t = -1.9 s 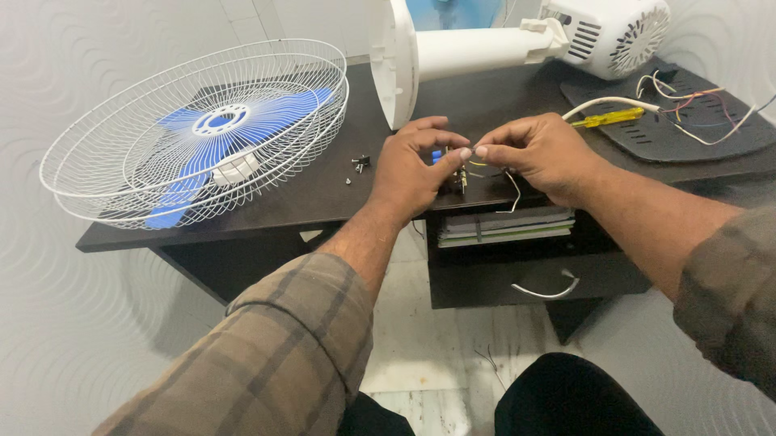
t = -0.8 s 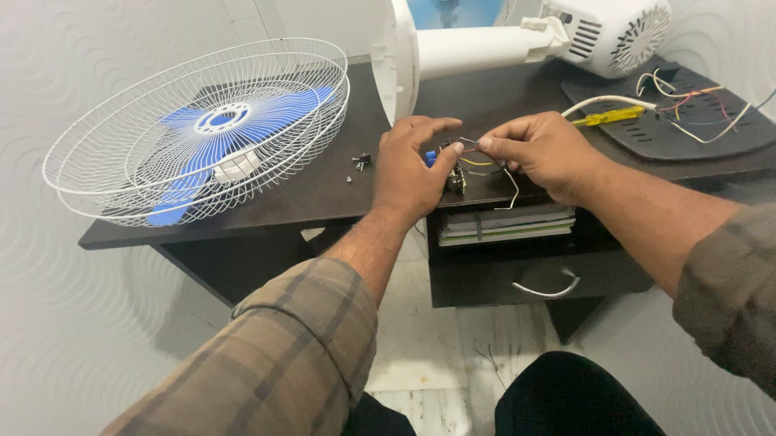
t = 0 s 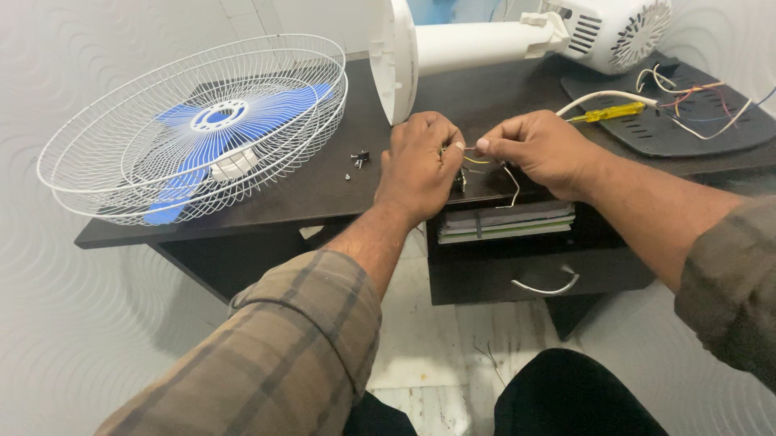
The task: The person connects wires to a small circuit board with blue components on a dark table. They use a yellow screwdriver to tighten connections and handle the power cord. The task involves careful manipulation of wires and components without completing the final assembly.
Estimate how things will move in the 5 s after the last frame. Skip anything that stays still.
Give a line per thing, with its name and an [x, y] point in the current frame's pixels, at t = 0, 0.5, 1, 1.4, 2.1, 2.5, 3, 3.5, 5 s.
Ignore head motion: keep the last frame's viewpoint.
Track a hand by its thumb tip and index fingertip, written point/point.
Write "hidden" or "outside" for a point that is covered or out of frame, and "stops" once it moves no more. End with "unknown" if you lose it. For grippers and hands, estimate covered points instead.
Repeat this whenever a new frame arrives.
left hand: [458, 149]/[459, 147] [461, 152]/[464, 146] [442, 128]/[447, 144] [467, 150]/[459, 151] [454, 138]/[454, 138] [461, 145]/[455, 148] [463, 148]/[459, 148] [451, 142]/[452, 150] [462, 148]/[458, 154]

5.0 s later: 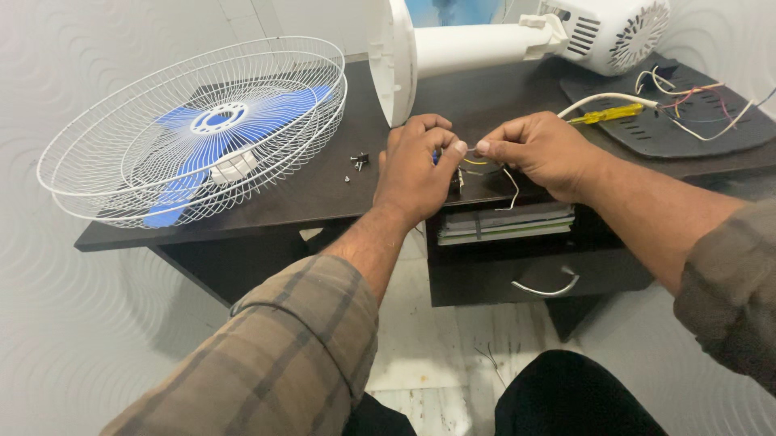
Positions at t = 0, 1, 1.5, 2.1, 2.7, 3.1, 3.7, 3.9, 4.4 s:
small switch circuit board with blue buttons: [456, 177] [453, 169] [451, 167] [451, 158] [458, 148] stops
left hand: [460, 149]/[456, 154] [450, 136]/[452, 140] [445, 134]/[441, 135] [484, 183]/[445, 141] [474, 181]/[460, 123] [478, 186]/[462, 123] [480, 186]/[467, 119] stops
right hand: [481, 148]/[478, 158] [482, 146]/[482, 156] [486, 140]/[486, 151] [492, 131]/[488, 141] [490, 141]/[488, 148] [493, 143]/[491, 154] stops

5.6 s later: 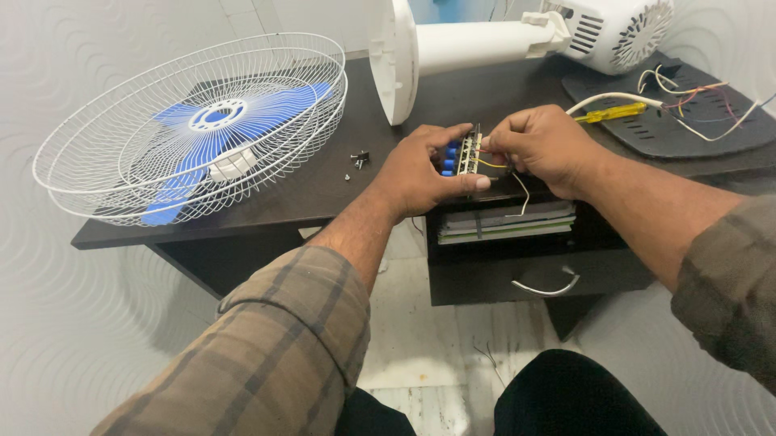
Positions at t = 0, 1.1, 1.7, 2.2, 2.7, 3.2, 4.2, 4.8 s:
small switch circuit board with blue buttons: [464, 154] [459, 177] [461, 179] [448, 148] [447, 169] stops
left hand: [485, 190]/[469, 127] [462, 146]/[456, 146] [484, 157]/[447, 158] [462, 161]/[465, 132] [462, 147]/[461, 153] [455, 131]/[451, 164] [462, 146]/[455, 152] [460, 149]/[456, 144]
right hand: [488, 142]/[489, 152] [478, 147]/[473, 154] [485, 139]/[480, 146] [484, 147]/[478, 147] [477, 155]/[472, 154] stops

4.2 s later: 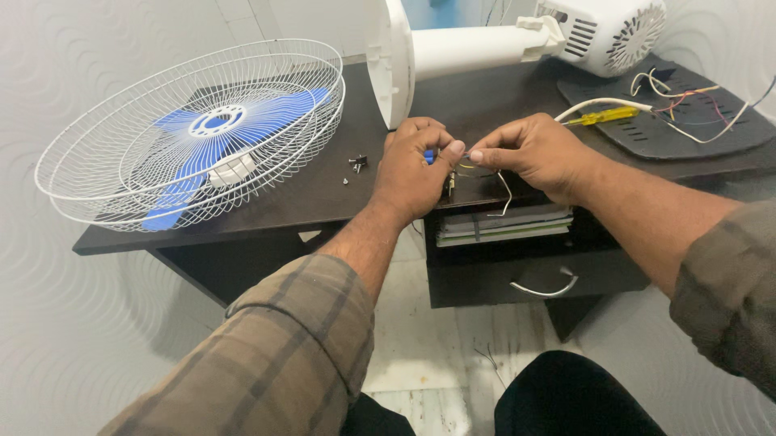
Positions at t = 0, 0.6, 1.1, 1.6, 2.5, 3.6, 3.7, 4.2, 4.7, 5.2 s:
small switch circuit board with blue buttons: [447, 174] [446, 174] [448, 174] [444, 168] [447, 171] [447, 175] [447, 174] [447, 171] [447, 161] [452, 153]
left hand: [460, 149]/[453, 155] [458, 152]/[454, 147] [451, 142]/[450, 150] [465, 157]/[459, 151] [452, 134]/[447, 140] [459, 149]/[454, 154] [456, 147]/[451, 156] [450, 124]/[445, 154] [478, 184]/[441, 149] [474, 186]/[456, 133]
right hand: [476, 159]/[471, 160] [477, 155]/[474, 158] [476, 154]/[469, 157] [477, 154]/[472, 158] [478, 152]/[477, 159] [475, 153]/[473, 158] [476, 153]/[475, 160] [480, 145]/[478, 154] [487, 141]/[481, 142] [487, 138]/[484, 136]

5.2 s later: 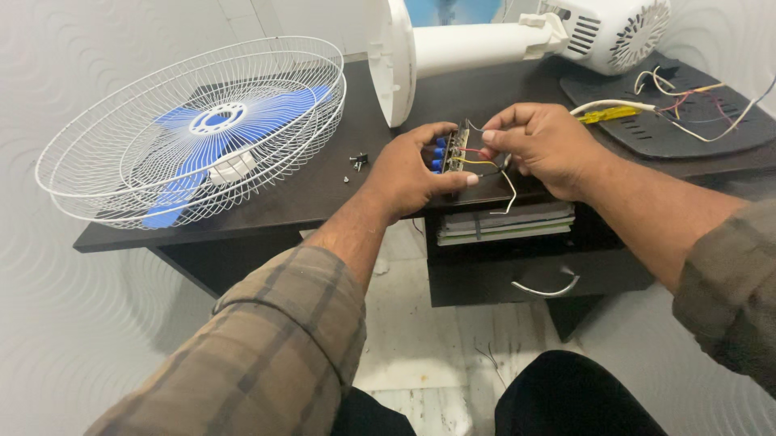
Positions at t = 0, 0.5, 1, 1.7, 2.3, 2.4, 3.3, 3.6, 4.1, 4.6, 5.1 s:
small switch circuit board with blue buttons: [452, 151] [451, 149] [454, 150] [455, 152] [458, 152] [458, 152] [461, 150] [460, 151] [460, 151] [463, 157] [461, 171]
left hand: [474, 185]/[456, 131] [477, 186]/[458, 122] [480, 187]/[460, 120] [481, 193]/[463, 122] [485, 194]/[467, 122] [484, 195]/[466, 121] [483, 191]/[466, 120] [484, 193]/[468, 120] [486, 192]/[467, 124] [492, 176]/[458, 131] [455, 147]/[458, 152]
right hand: [487, 137]/[484, 135] [482, 141]/[478, 143] [488, 138]/[483, 142] [490, 145]/[484, 150] [489, 142]/[483, 148] [490, 141]/[484, 148] [488, 137]/[486, 144] [489, 138]/[486, 145] [486, 138]/[484, 144] [480, 143]/[477, 147] [478, 149]/[473, 150]

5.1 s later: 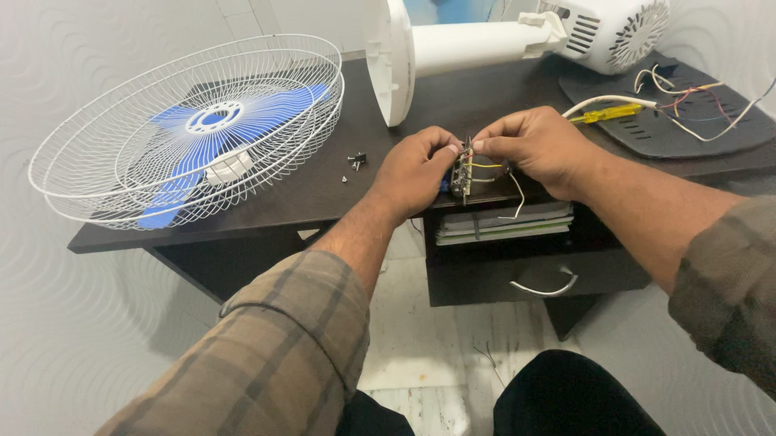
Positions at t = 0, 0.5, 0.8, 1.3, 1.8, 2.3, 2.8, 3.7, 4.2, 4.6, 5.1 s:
left hand: [455, 147]/[459, 152] [449, 137]/[445, 141] [458, 144]/[454, 145] [438, 136]/[438, 142] [454, 159]/[450, 156] [457, 160]/[452, 152] [457, 160]/[450, 161] [474, 172]/[459, 157] [473, 174]/[461, 151] [474, 173]/[462, 153] [472, 173]/[451, 159]

